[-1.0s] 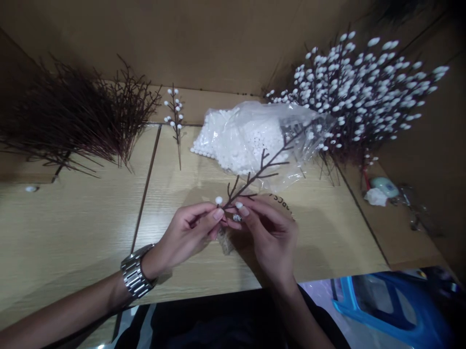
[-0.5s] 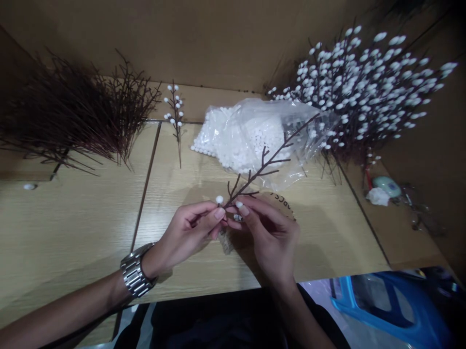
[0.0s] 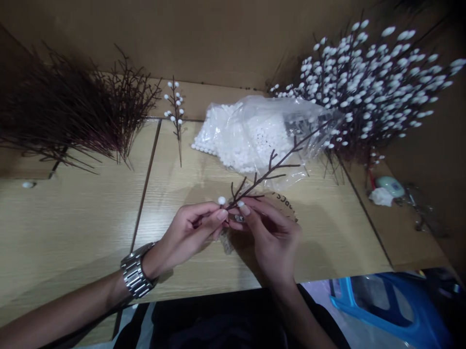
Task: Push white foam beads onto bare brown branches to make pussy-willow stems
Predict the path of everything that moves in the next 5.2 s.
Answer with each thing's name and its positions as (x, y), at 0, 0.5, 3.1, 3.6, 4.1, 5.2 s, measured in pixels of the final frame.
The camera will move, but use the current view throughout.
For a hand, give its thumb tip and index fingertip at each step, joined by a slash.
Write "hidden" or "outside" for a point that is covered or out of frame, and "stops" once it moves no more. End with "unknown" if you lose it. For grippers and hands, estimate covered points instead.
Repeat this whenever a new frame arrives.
brown branch with side twigs: (256, 182) (253, 182) (223, 164) (212, 163) (197, 161) (229, 163)
left hand: (227, 213)/(220, 238) (226, 213)/(229, 233) (219, 189)/(224, 181) unknown
right hand: (242, 208)/(240, 202) (241, 208)/(239, 200) outside outside unknown

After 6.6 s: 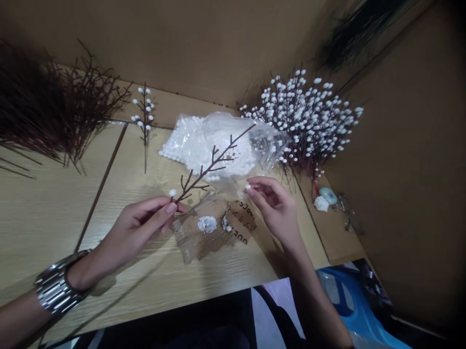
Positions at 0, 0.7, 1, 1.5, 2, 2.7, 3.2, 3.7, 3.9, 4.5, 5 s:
brown branch with side twigs: (199, 177) (202, 178) (203, 177) (203, 178) (199, 180) (208, 188) (209, 190) (211, 194) (212, 194) (210, 194) (209, 193)
white foam bead: (248, 187) hidden hidden hidden (240, 207) (199, 207) (198, 208) (197, 211) (197, 213) (194, 214) (193, 214)
left hand: (174, 207)/(184, 210) (176, 208)/(188, 208) (177, 208)/(189, 210) (178, 208)/(188, 213) (176, 213)/(183, 223) (177, 218)/(183, 233) stops
right hand: (249, 191)/(248, 184) (230, 223)/(221, 222) (231, 219)/(224, 218) (231, 217)/(223, 215) (244, 209)/(238, 206) (201, 209)/(198, 208) (199, 209)/(196, 211) (199, 213)/(196, 209) (199, 215)/(197, 211) (195, 216)/(195, 210) (195, 217)/(194, 210)

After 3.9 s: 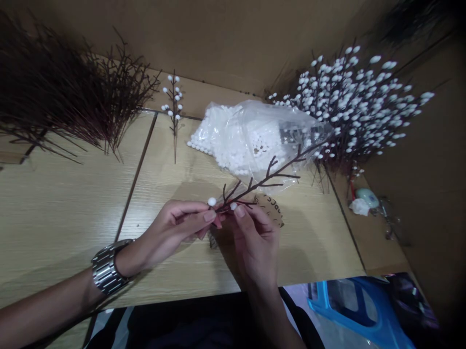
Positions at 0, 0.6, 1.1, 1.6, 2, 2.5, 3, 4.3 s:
white foam bead: (258, 223) (258, 223) (258, 223) (258, 223) (258, 223) (258, 223) (258, 223) (253, 215)
right hand: (235, 209)/(233, 205) (232, 209)/(233, 204) (231, 210)/(232, 203) (234, 209)/(233, 204) (233, 210)/(229, 206) (231, 210)/(227, 206) (262, 227)/(258, 216) (257, 220)/(251, 213)

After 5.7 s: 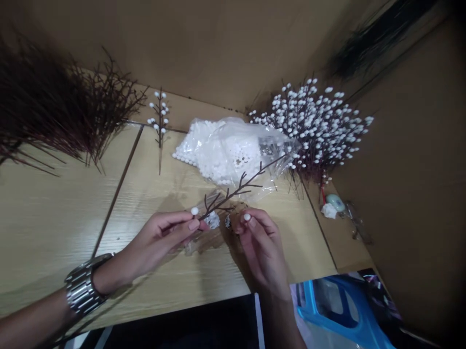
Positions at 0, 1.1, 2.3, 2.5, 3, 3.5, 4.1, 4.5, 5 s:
brown branch with side twigs: (227, 198) (210, 190) (218, 198) (223, 199) (218, 207) (203, 203) (201, 198) stops
white foam bead: hidden (197, 224) (203, 237) (206, 237) (199, 250) (189, 245) (184, 240) stops
white foam bead: (247, 217) (232, 216) (228, 223) (233, 222) (218, 226) (213, 227) (207, 226) stops
left hand: (198, 224)/(206, 230) (194, 211)/(187, 244) (199, 230)/(196, 259) (198, 239)/(203, 251) (207, 239)/(204, 240) (201, 225)/(199, 233) (199, 222)/(198, 228) (197, 222)/(193, 230) (197, 225)/(197, 226)
right hand: (247, 218)/(245, 214) (234, 217)/(231, 212) (227, 227)/(228, 221) (232, 225)/(233, 219) (219, 229)/(216, 222) (213, 230)/(211, 226) (210, 228)/(207, 221) stops

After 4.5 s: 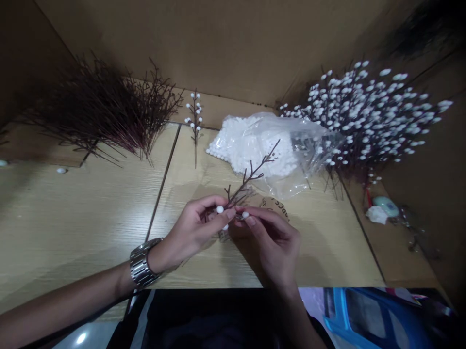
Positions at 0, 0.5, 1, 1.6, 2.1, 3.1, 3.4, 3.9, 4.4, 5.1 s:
brown branch with side twigs: (239, 190) (239, 189) (239, 191) (249, 195) (260, 205) (244, 216) (239, 212) (238, 212) (245, 212) (238, 208)
white foam bead: (225, 227) (227, 227) (227, 227) (231, 235) (236, 244) (238, 243) (236, 235) (234, 232) stops
white foam bead: (245, 215) (244, 215) (242, 214) (247, 222) (252, 234) (251, 236) (248, 228) (246, 225) (247, 231) (245, 228)
left hand: (238, 211)/(232, 218) (236, 214)/(235, 215) (238, 219)/(240, 213) (241, 221)/(240, 225) (248, 232)/(245, 234) (243, 222)/(241, 231) (241, 214)/(237, 225) (238, 210)/(236, 221) (240, 217)/(238, 226) (240, 223)/(238, 226)
right hand: (246, 218)/(244, 211) (245, 218)/(245, 211) (244, 218)/(242, 210) (300, 198)/(291, 185) (299, 163)/(297, 172) (284, 146)/(276, 148) (267, 151)/(263, 152) (277, 159)/(268, 158) (251, 170)/(249, 176) (278, 217)/(272, 210)

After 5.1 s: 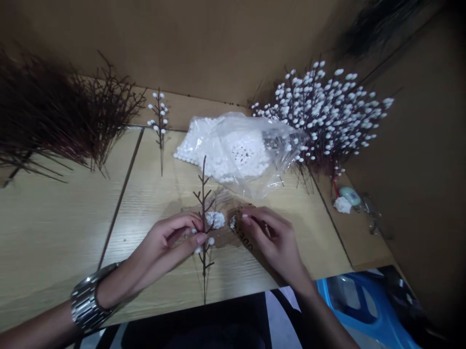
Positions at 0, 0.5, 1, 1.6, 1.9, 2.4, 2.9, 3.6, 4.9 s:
brown branch with side twigs: (204, 219) (205, 219) (205, 219) (200, 218) (199, 218) (197, 217) (197, 220) (197, 218) (198, 229)
white foam bead: (211, 240) (212, 241) (212, 241) (206, 241) (205, 242) (200, 243) (199, 243) (198, 243) (203, 244)
white foam bead: hidden hidden hidden (227, 225) (217, 226) (212, 227) stops
right hand: (248, 223)/(241, 216) (227, 216)/(218, 218) (227, 221)/(219, 223) (228, 225)/(227, 221) (220, 229)/(218, 223) (216, 230)/(214, 223) (214, 231)/(213, 225) (211, 234)/(210, 227) (256, 179)/(248, 173)

